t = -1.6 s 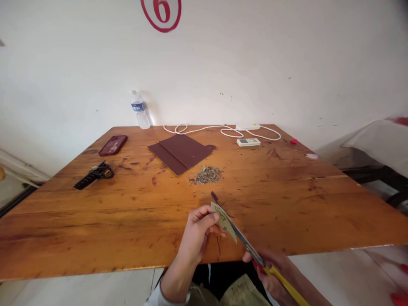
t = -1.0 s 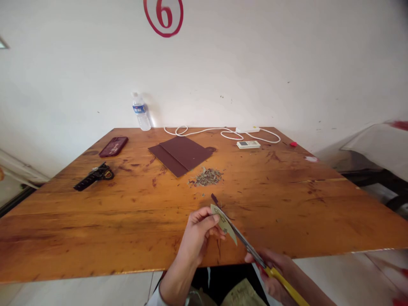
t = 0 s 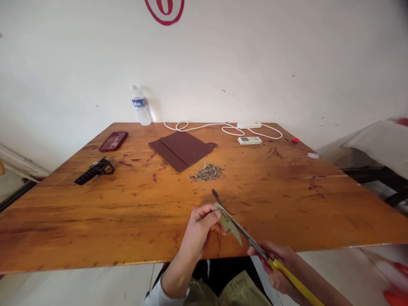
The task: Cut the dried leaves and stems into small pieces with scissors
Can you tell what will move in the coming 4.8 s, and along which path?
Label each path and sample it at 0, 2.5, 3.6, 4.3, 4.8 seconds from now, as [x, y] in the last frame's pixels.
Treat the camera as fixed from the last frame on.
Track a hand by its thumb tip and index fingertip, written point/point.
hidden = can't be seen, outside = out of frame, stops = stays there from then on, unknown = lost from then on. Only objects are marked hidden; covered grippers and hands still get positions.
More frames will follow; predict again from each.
large scissors with red and yellow handles: [264, 255] [267, 253] [264, 221] [253, 226] [253, 256]
dried green leaf: [228, 224] [194, 200] [224, 213] [216, 188] [208, 187]
left hand: [225, 212]/[224, 220] [194, 199]/[191, 204] [223, 209]/[224, 208] [220, 188]/[214, 191] [210, 186]/[205, 191]
right hand: [259, 274]/[248, 259] [257, 270]/[256, 252] [267, 227]/[252, 226] [265, 231]/[242, 227] [251, 248]/[244, 254]

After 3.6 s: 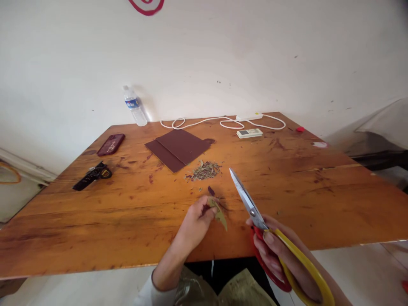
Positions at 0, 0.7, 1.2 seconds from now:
large scissors with red and yellow handles: [259, 223] [249, 227] [249, 258]
dried green leaf: [219, 213] [208, 189] [199, 189]
left hand: [218, 210]/[220, 209] [212, 190]/[206, 192] [201, 188]/[197, 193]
right hand: [262, 230]/[248, 227] [261, 233]/[239, 228] [247, 251]/[241, 256]

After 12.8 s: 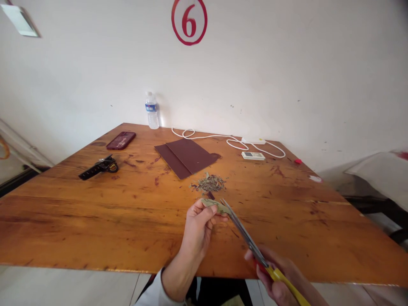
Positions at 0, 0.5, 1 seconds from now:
right hand: [274, 285]/[244, 261] [263, 276]/[245, 259] [259, 273]/[245, 258]

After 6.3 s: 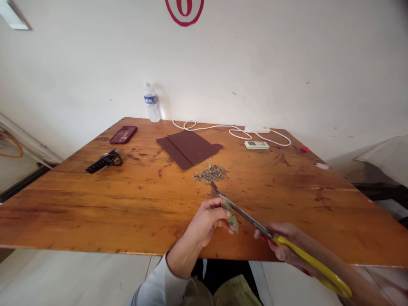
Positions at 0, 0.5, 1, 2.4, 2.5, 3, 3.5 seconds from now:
large scissors with red and yellow handles: [270, 236] [267, 227] [264, 222] [265, 219] stops
dried green leaf: [231, 217] [221, 221] [218, 219] stops
thin dried leaf strips: hidden [231, 215] [231, 215] [222, 196] [221, 195] [220, 198] hidden
left hand: [233, 215]/[230, 215] [219, 222]/[219, 228] [220, 203]/[223, 209] unknown
right hand: [263, 252]/[256, 243] [272, 231]/[257, 234] [277, 220]/[252, 228] [277, 223]/[256, 225] stops

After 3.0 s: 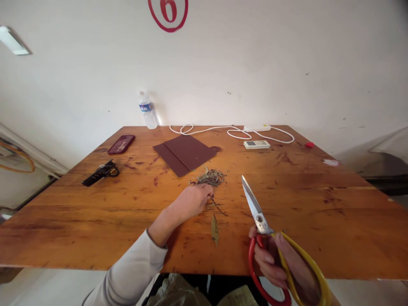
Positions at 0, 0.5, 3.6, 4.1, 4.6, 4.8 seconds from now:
large scissors with red and yellow handles: [263, 229] [265, 228] [258, 247] [255, 248] stops
thin dried leaf strips: [217, 206] hidden [221, 198] [222, 195] hidden hidden
right hand: [274, 232]/[253, 236] [274, 231]/[253, 236] [248, 258]/[236, 260] unknown

